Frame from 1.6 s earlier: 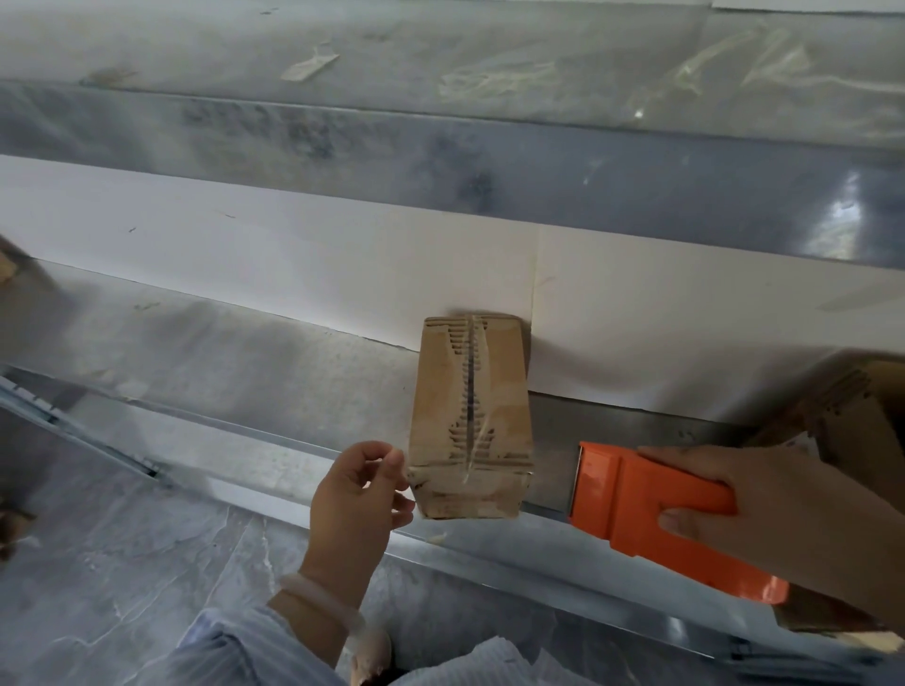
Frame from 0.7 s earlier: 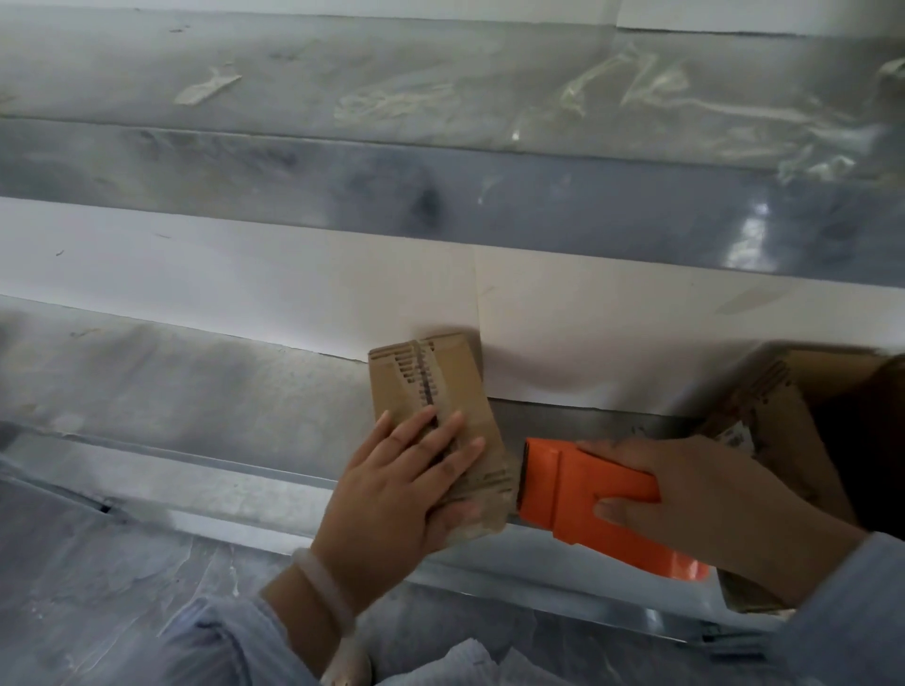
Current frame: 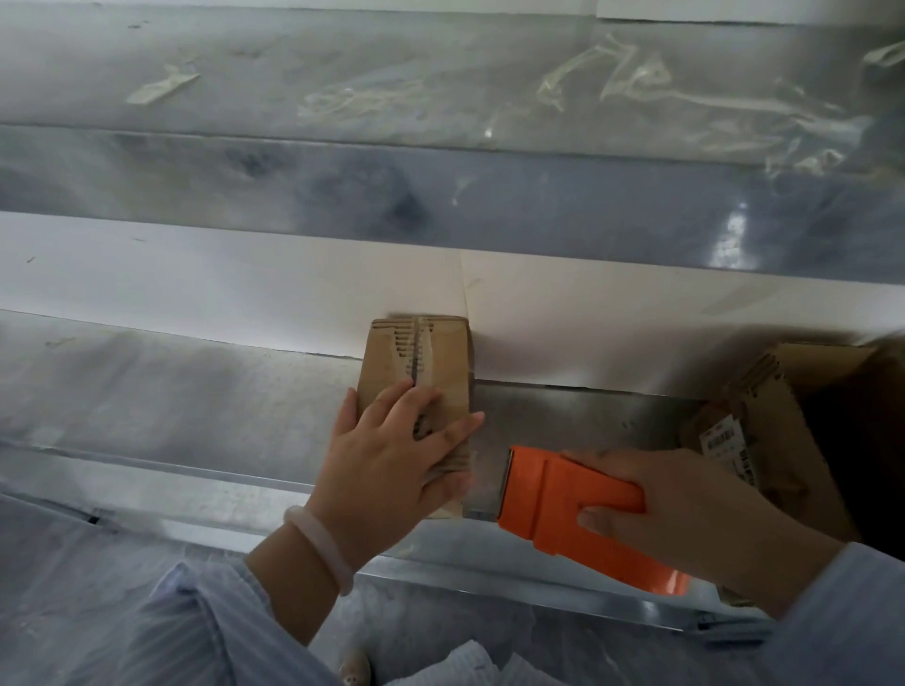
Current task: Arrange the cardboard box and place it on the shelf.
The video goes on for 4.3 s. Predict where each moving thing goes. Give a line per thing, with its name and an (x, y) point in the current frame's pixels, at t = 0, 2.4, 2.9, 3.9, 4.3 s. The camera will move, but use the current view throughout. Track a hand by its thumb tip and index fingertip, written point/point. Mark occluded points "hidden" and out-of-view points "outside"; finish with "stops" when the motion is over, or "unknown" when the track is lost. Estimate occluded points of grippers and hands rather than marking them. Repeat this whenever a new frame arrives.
orange tape dispenser: (588, 516) (620, 626) (598, 457) stops
left hand: (466, 474)/(466, 422) (467, 468)/(465, 420) (470, 467)/(468, 422) (401, 422)/(432, 376) (337, 415)/(377, 400)
right hand: (573, 509)/(554, 448) (564, 571)/(561, 531) (583, 469)/(569, 417) (493, 462)/(501, 436) (464, 458)/(462, 476)

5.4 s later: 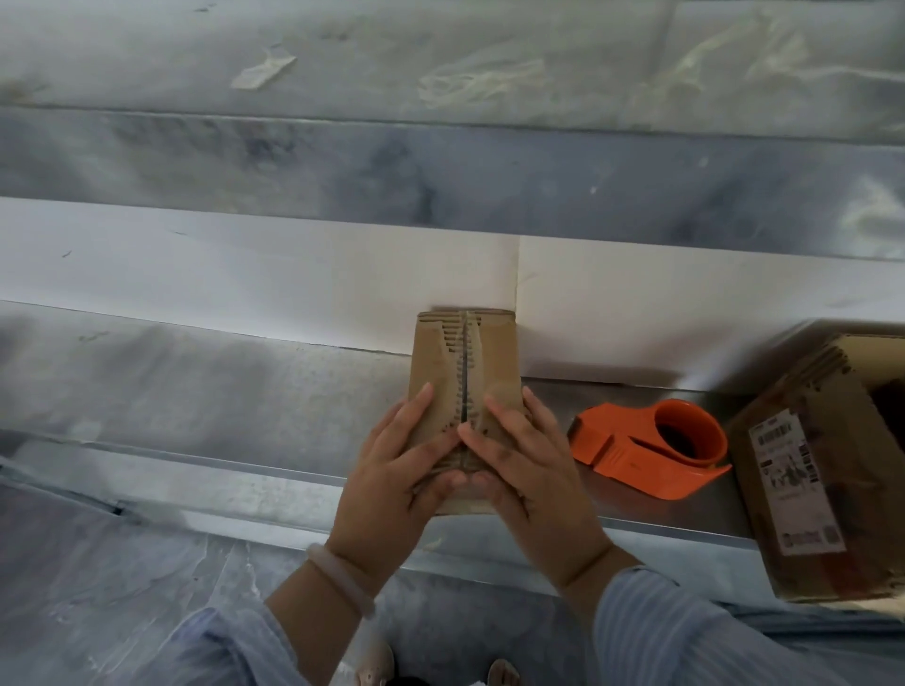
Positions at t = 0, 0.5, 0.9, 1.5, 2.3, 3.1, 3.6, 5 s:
small taped cardboard box: (464, 406) (463, 407) (460, 408) (462, 406) (464, 407) (467, 420) (446, 439) (449, 432)
left hand: (460, 463)/(461, 417) (420, 467)/(450, 428) (451, 471)/(456, 450) (419, 466)/(449, 445) (445, 451)/(406, 401) (424, 471)/(414, 416) (368, 461)/(374, 442) (457, 497)/(397, 430)
right hand: (474, 463)/(465, 417) (514, 463)/(490, 418) (489, 474)/(480, 433) (513, 459)/(490, 435) (498, 455)/(522, 393) (533, 440)/(512, 409) (494, 499)/(488, 450) (483, 475)/(519, 432)

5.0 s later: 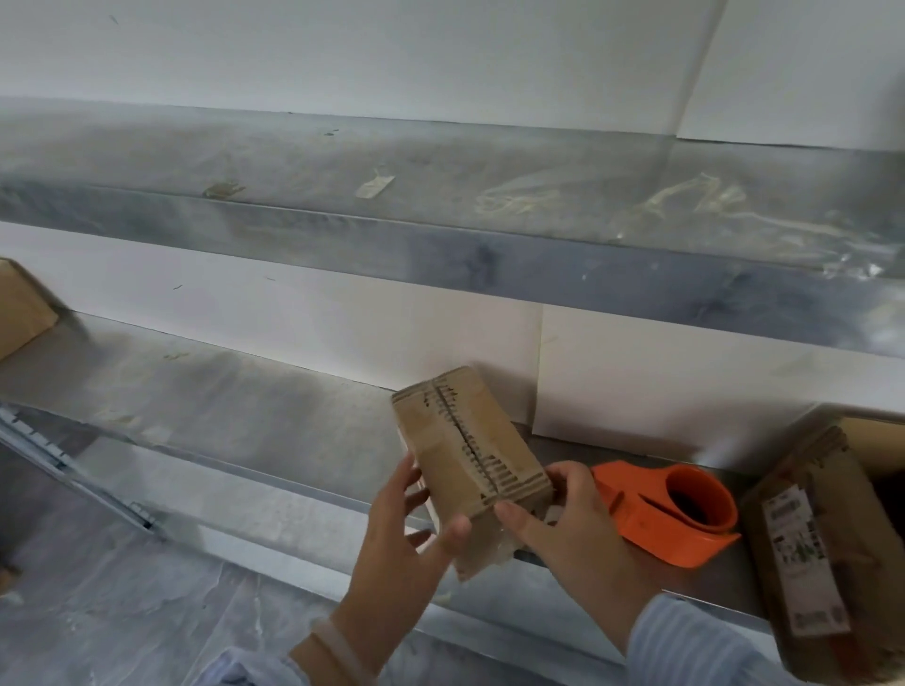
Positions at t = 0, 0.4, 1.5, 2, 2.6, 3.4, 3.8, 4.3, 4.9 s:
small taped cardboard box: (471, 464) (465, 466) (472, 459) (457, 448) stops
orange tape dispenser: (665, 511) (665, 511) (659, 513) (601, 535) (584, 547) (589, 533) (555, 533) (539, 541) (544, 529)
left hand: (472, 523)/(426, 458) (459, 541)/(432, 445) (463, 538)/(417, 426) (524, 491)/(551, 422) (477, 524)/(501, 493) (459, 485)/(486, 482) (474, 460)/(493, 459) (477, 445)/(510, 432) (487, 424)/(524, 402)
right hand: (497, 507)/(533, 474) (493, 524)/(509, 472) (654, 535)/(659, 496) (608, 563)/(627, 535) (584, 579)/(608, 570) (590, 562)/(614, 536) (558, 612)/(623, 484) (529, 632)/(585, 479) (525, 611)/(593, 473)

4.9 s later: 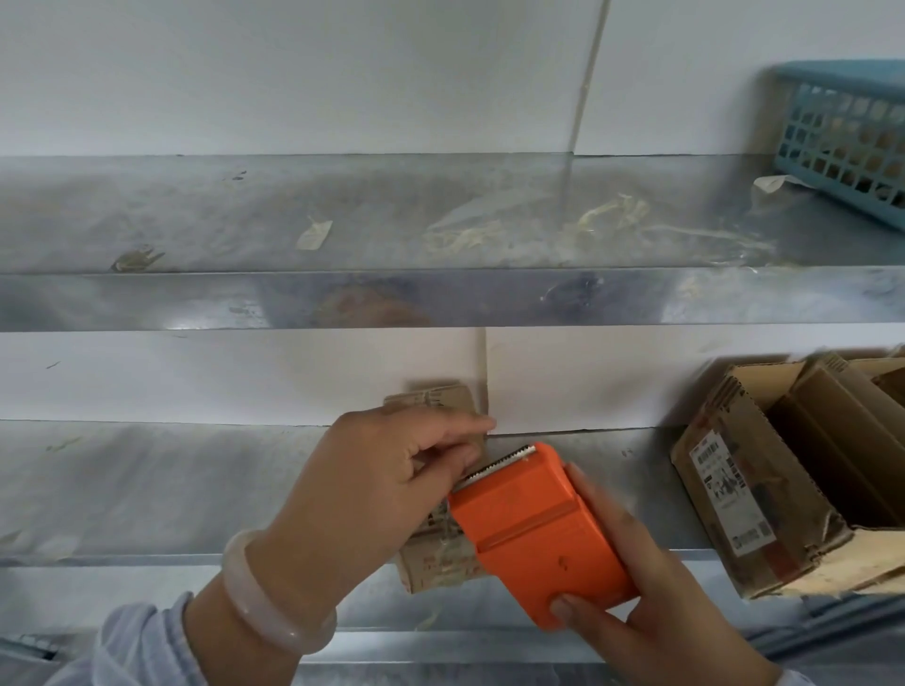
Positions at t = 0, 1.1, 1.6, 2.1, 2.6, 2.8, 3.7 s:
orange tape dispenser: (543, 533) (554, 504) (543, 520) (549, 491) (536, 495) (545, 500) (560, 508)
left hand: (469, 447)/(503, 420) (493, 417)/(524, 363) (464, 430)/(485, 397) (525, 458)/(540, 474) (481, 432)/(515, 466) (489, 441)/(513, 459) (495, 453)/(536, 479)
right hand: (540, 614)/(575, 470) (559, 554)/(609, 446) (531, 581)/(578, 482) (584, 572)/(566, 452) (597, 548)/(523, 468) (598, 587)/(528, 499) (639, 552)/(562, 502)

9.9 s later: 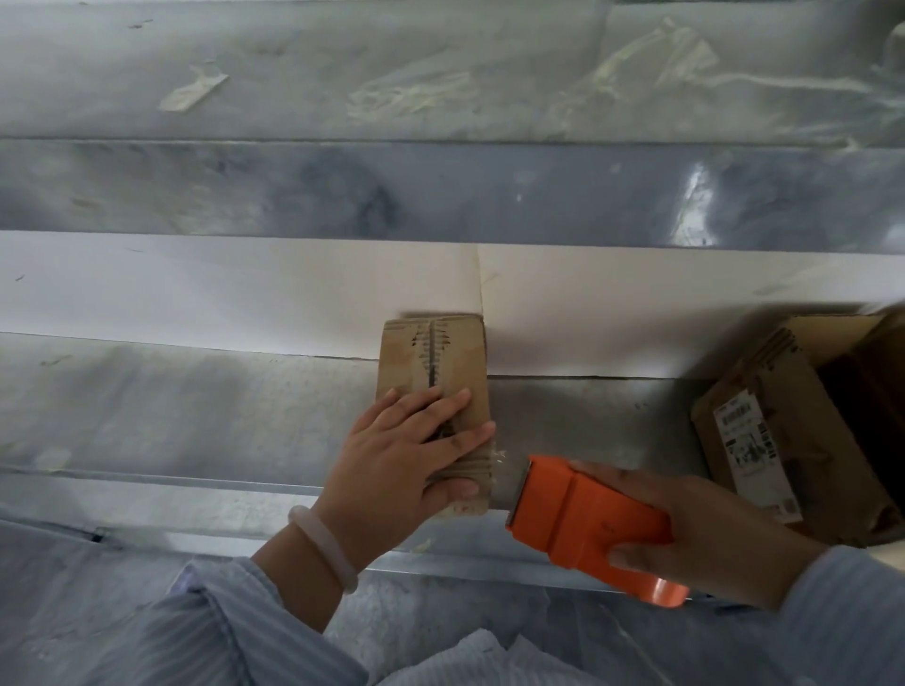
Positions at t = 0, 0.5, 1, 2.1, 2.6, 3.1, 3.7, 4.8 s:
orange tape dispenser: (597, 528) (583, 550) (590, 571) (565, 578) (611, 559) (645, 465) (624, 434) (622, 434)
left hand: (475, 475)/(485, 423) (474, 476)/(485, 423) (473, 476)/(485, 426) (473, 475)/(486, 427) (468, 476)/(484, 426) (469, 479)/(484, 427) (472, 474)/(485, 427) (369, 459)/(393, 467)
right hand: (597, 552)/(570, 444) (572, 556)/(557, 475) (565, 556)/(556, 497) (540, 553)/(539, 512) (571, 537)/(562, 491) (614, 454)/(606, 381) (600, 446)/(598, 387) (508, 457)/(488, 464)

